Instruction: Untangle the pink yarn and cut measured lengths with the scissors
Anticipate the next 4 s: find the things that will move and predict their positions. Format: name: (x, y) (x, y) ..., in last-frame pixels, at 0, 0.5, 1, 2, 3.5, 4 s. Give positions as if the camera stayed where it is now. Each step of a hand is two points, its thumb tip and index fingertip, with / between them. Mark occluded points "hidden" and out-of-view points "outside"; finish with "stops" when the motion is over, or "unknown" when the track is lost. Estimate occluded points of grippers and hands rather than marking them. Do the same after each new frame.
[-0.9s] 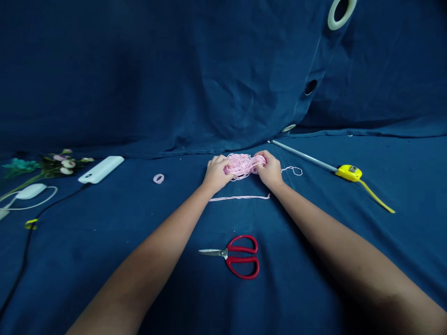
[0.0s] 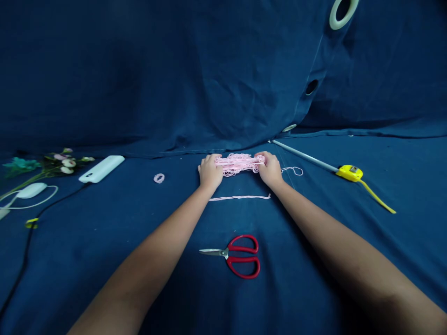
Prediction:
left hand: (217, 167)/(222, 158) (230, 172)/(237, 164) (237, 173)/(238, 170) (221, 167)/(222, 157) (229, 166)/(230, 168) (232, 173)/(234, 172)
right hand: (260, 164)/(255, 157) (245, 172)/(240, 165) (248, 168)/(251, 175) (261, 164)/(259, 157) (256, 166)/(254, 164) (248, 174)/(243, 169)

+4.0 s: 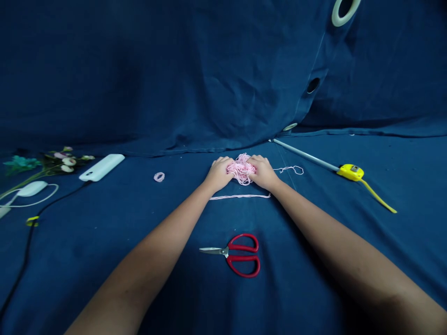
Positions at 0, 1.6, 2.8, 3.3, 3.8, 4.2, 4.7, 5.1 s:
tangled pink yarn bundle: (242, 169) (238, 172) (239, 171) (239, 172) (238, 171) (233, 168) (239, 167) (240, 167)
left hand: (232, 171)/(234, 171) (218, 170)/(220, 165) (219, 170)/(221, 165) (219, 170)/(221, 165) (221, 169)/(223, 165) (222, 168)/(229, 165) (227, 164)/(226, 160) (226, 169)/(229, 164)

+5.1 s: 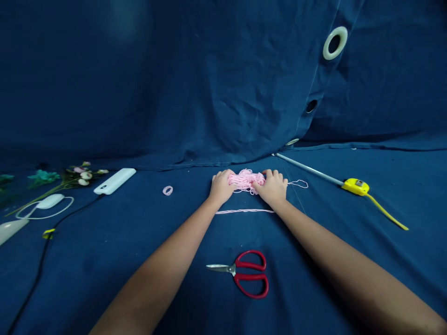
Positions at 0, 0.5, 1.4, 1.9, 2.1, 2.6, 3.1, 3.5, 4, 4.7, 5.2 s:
left hand: (233, 182)/(236, 177) (243, 186)/(245, 178) (233, 182)/(237, 171) (235, 183)/(240, 177) (228, 178)/(232, 173) (243, 188)/(245, 179) (231, 181)/(232, 176) (231, 181)/(233, 174) (237, 183)/(241, 173) (238, 184)/(248, 175) (239, 187)/(243, 182)
right hand: (254, 182)/(261, 175) (254, 185)/(248, 174) (260, 176)/(255, 173) (254, 182)/(252, 178) (263, 177)/(260, 174) (252, 184)/(248, 181) (264, 176)/(261, 172) (256, 180)/(254, 169) (251, 182)/(249, 181) (247, 187)/(245, 177) (250, 187)/(246, 177)

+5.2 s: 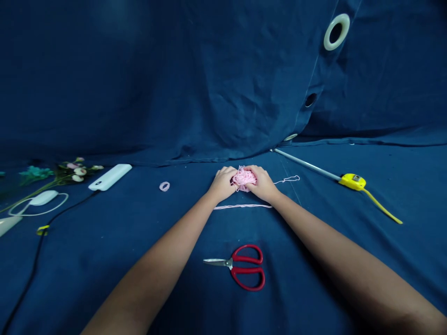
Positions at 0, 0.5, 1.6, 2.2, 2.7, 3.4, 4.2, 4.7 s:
left hand: (236, 183)/(240, 177) (229, 175)/(233, 167) (229, 178)/(232, 171) (228, 176)/(229, 172) (228, 179)/(235, 171) (224, 175)/(226, 171) (223, 178)/(228, 167) (227, 178)/(226, 169)
right hand: (247, 183)/(243, 173) (255, 177)/(250, 166) (253, 175)/(251, 172) (256, 173)/(253, 172) (252, 177)/(248, 177) (258, 175)/(253, 169) (260, 175)/(259, 169) (255, 174)/(260, 173)

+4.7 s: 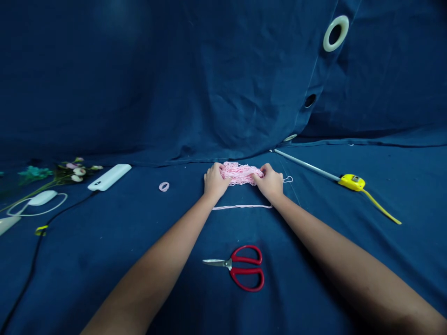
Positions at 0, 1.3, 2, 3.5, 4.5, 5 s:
left hand: (227, 179)/(226, 169) (230, 182)/(237, 169) (228, 179)/(233, 169) (222, 177)/(228, 172) (231, 183)/(238, 172) (236, 180)/(236, 177)
right hand: (255, 174)/(259, 173) (249, 182)/(246, 171) (252, 178)/(250, 173) (261, 175)/(258, 168) (253, 180)/(246, 171) (242, 187)/(241, 172)

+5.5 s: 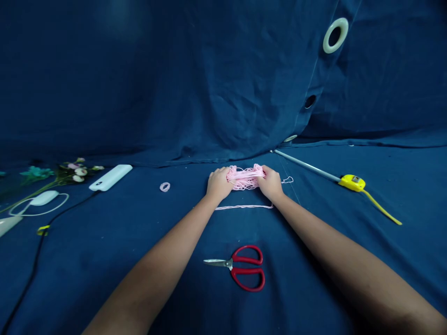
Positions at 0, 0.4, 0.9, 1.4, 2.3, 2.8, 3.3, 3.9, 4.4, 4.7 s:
left hand: (233, 179)/(234, 172) (221, 176)/(223, 166) (221, 175)/(223, 164) (221, 177)/(223, 166) (228, 180)/(234, 172) (234, 179)/(237, 169) (227, 175)/(230, 171) (226, 178)/(230, 174) (234, 182)/(238, 177) (227, 181)/(231, 178)
right hand: (260, 176)/(258, 177) (263, 173)/(263, 166) (264, 173)/(265, 165) (257, 178)/(254, 169) (254, 174)/(252, 174) (254, 175)/(252, 168) (257, 176)/(251, 169) (257, 177)/(252, 171) (252, 179)/(248, 175) (253, 179)/(250, 176)

